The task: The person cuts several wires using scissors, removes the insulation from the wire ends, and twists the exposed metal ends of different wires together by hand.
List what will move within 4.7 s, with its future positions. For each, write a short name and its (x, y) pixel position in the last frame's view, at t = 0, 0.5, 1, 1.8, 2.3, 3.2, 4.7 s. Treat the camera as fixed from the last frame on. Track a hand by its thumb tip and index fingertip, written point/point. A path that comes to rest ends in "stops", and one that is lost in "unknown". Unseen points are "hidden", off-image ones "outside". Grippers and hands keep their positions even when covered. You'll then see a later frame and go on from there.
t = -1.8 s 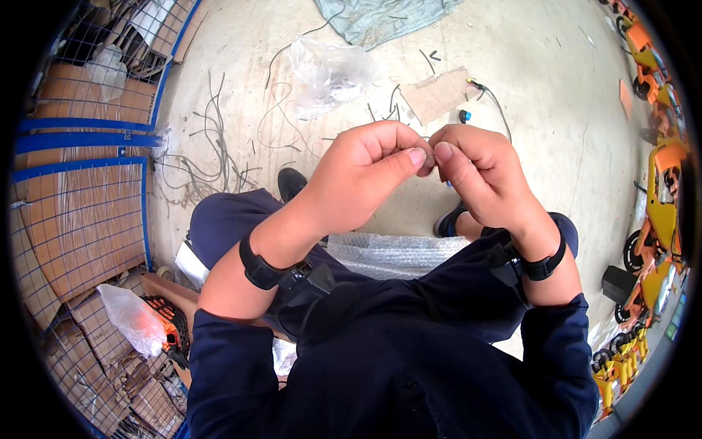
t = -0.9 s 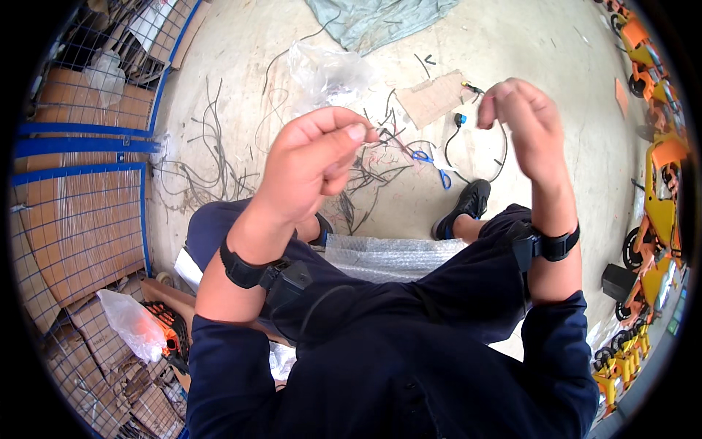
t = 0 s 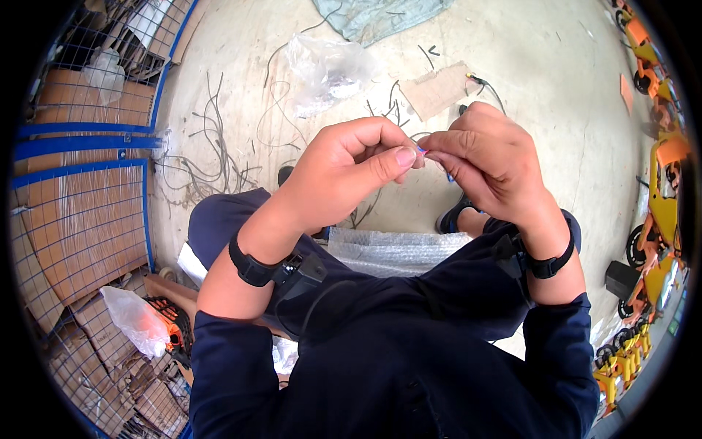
thin red wire: (422, 151) (433, 153) (442, 165) (434, 153) (434, 156) (436, 156) (408, 129)
left hand: (408, 156)/(417, 155) (414, 158)/(429, 157) (426, 173)/(435, 166) (416, 162)/(431, 164) (417, 159)/(429, 161) (416, 164)/(430, 158) (400, 149)/(404, 140)
right hand: (443, 154)/(434, 143) (449, 148)/(445, 136) (447, 156)/(448, 142) (447, 147)/(443, 135) (447, 153)/(442, 139) (450, 152)/(445, 138) (419, 143)/(423, 132)

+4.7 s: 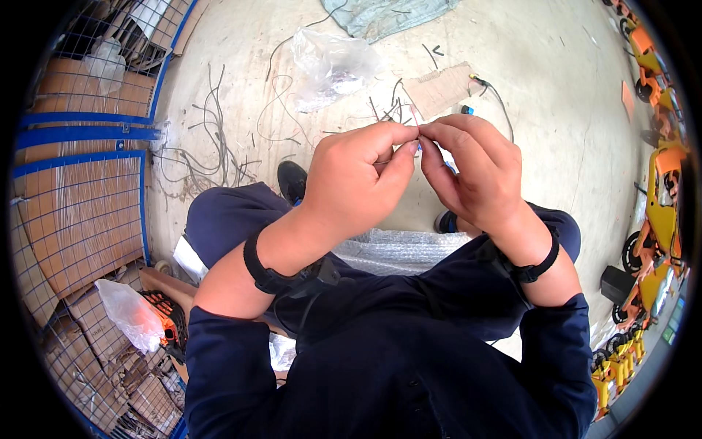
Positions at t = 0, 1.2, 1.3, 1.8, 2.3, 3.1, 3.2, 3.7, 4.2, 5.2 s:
thin red wire: (418, 126) (435, 111) (438, 107) (430, 142) (432, 152) (426, 150) (425, 150) (430, 147) (424, 151) (421, 141)
left hand: (409, 146)/(412, 137) (421, 154)/(428, 115) (416, 146)/(422, 102) (418, 144)/(416, 134) (417, 141)/(409, 123) (414, 149)/(416, 140) (415, 150)/(416, 141) (418, 150)/(420, 140) (414, 149)/(416, 140) (405, 143)/(409, 138)
right hand: (428, 141)/(433, 129) (436, 131)/(421, 135) (446, 123)/(430, 123) (443, 153)/(434, 156) (447, 167)/(435, 165) (439, 161)/(434, 150) (439, 161)/(433, 150) (441, 157)/(435, 145) (438, 159)/(432, 146) (435, 151)/(429, 140)

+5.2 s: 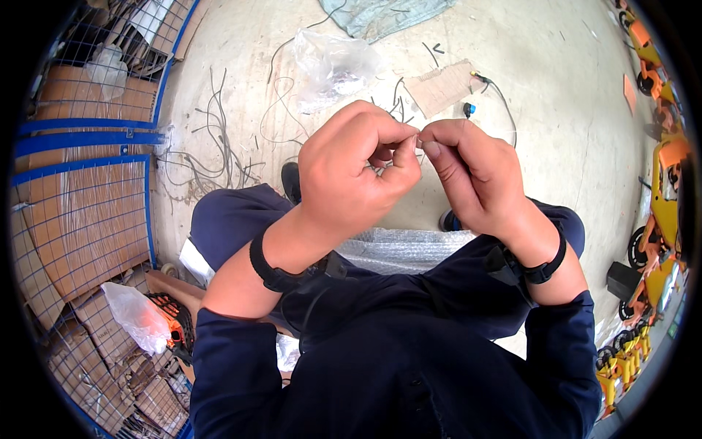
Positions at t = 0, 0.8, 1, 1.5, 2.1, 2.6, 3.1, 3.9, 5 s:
thin red wire: (418, 138) (423, 157) (423, 161) (426, 157) (449, 125) (438, 130) (429, 144) (422, 158) (453, 141)
left hand: (402, 140)/(405, 135) (412, 149)/(403, 155) (412, 150)/(401, 167) (396, 132)/(397, 161) (435, 168)/(433, 127) (413, 143)/(408, 139) (408, 144)/(398, 139) (415, 160)/(401, 170) (428, 150)/(432, 112)
right hand: (432, 148)/(426, 138) (436, 158)/(431, 155) (437, 169)/(427, 166) (453, 161)/(434, 167) (474, 130)/(459, 144) (460, 128)/(444, 131) (451, 154)/(437, 152) (426, 171)/(421, 177) (477, 141)/(456, 153)

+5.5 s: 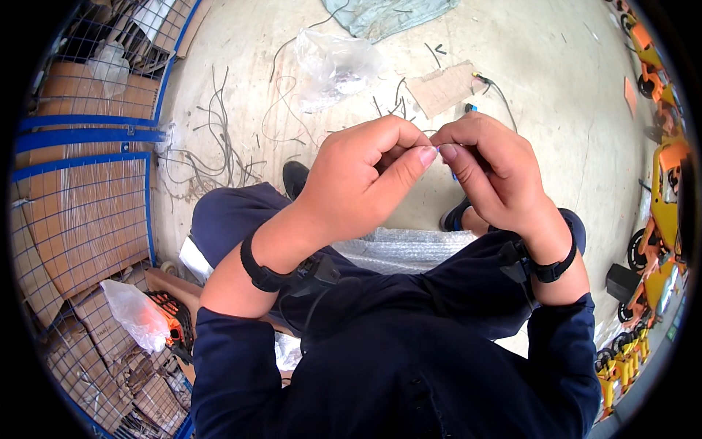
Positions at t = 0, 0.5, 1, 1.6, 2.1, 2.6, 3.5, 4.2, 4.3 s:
thin red wire: (435, 148) (434, 163) (427, 160) (438, 169) (426, 149) (423, 160) (406, 125) stops
left hand: (424, 159)/(420, 155) (420, 162)/(415, 158) (417, 161)/(410, 154) (421, 165)/(415, 163) (417, 151)/(411, 148) (413, 155)/(407, 154) (323, 178)/(298, 93) unknown
right hand: (447, 148)/(443, 141) (449, 174)/(440, 175) (435, 175)/(424, 172) (437, 170)/(429, 167) (438, 162)/(426, 160) (430, 169)/(417, 167) (434, 127)/(424, 141) stops

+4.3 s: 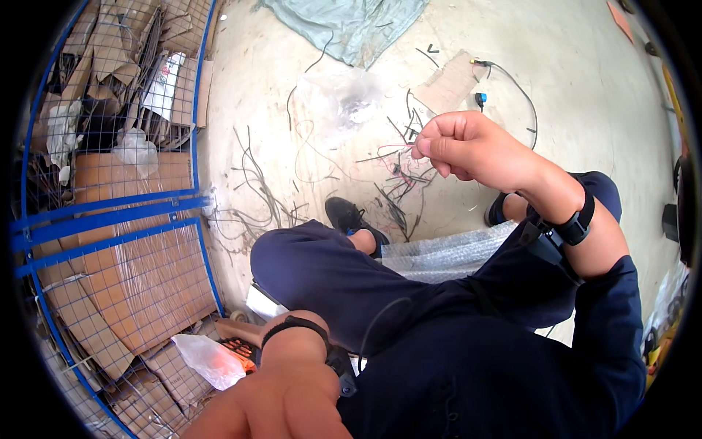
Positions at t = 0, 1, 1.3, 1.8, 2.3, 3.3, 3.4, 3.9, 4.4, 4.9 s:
thin red wire: (397, 148) (393, 133) (406, 159) (406, 160) (397, 140) (430, 160) (432, 160) (433, 161) (438, 165) (439, 167)
blue-handled scissors: (467, 149) (467, 149) (467, 149) (466, 138) (458, 81) (373, 194) (375, 192) (378, 199) (386, 206) (380, 213)
left hand: outside (400, 146)/(413, 159) (407, 170)/(415, 187) (407, 180)/(399, 190) (395, 151)/(407, 158) (414, 178)/(436, 164) (419, 179)/(439, 164) (414, 182)/(440, 168) (412, 196)/(440, 173) (408, 202)/(443, 176)
right hand: (425, 143)/(417, 158) (446, 142)/(445, 147) (490, 158)/(495, 155) (472, 160)/(475, 151) (473, 92)/(473, 88) (438, 181)/(458, 187) (438, 182)/(459, 185) (440, 186)/(458, 186) (440, 188)/(455, 190) (443, 191)/(456, 194)

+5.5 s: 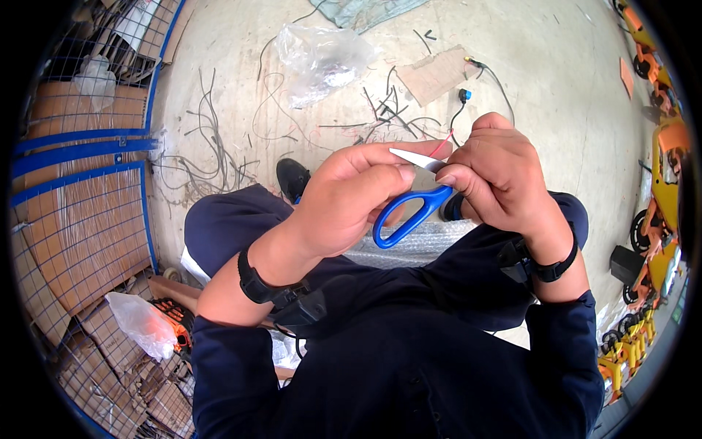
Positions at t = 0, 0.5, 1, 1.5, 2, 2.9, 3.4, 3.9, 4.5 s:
thin red wire: (439, 147) (442, 152) (443, 154) (437, 150) (440, 152) (421, 137) (427, 140) (426, 137) (433, 144)
left hand: (405, 174)/(439, 152) (409, 176)/(441, 155) (397, 186)/(434, 162) (400, 178)/(439, 156) (403, 179)/(434, 157) (389, 166)/(426, 141) (394, 166)/(424, 174) (392, 168)/(433, 148) (396, 176)/(428, 155)
right hand: (438, 176)/(456, 178) (438, 180)/(457, 178) (436, 183)/(455, 179) (438, 180)/(456, 174) (438, 180)/(457, 177) (443, 169)/(457, 166) (442, 173)/(457, 170) (448, 159)/(459, 158) (438, 173)/(448, 174)

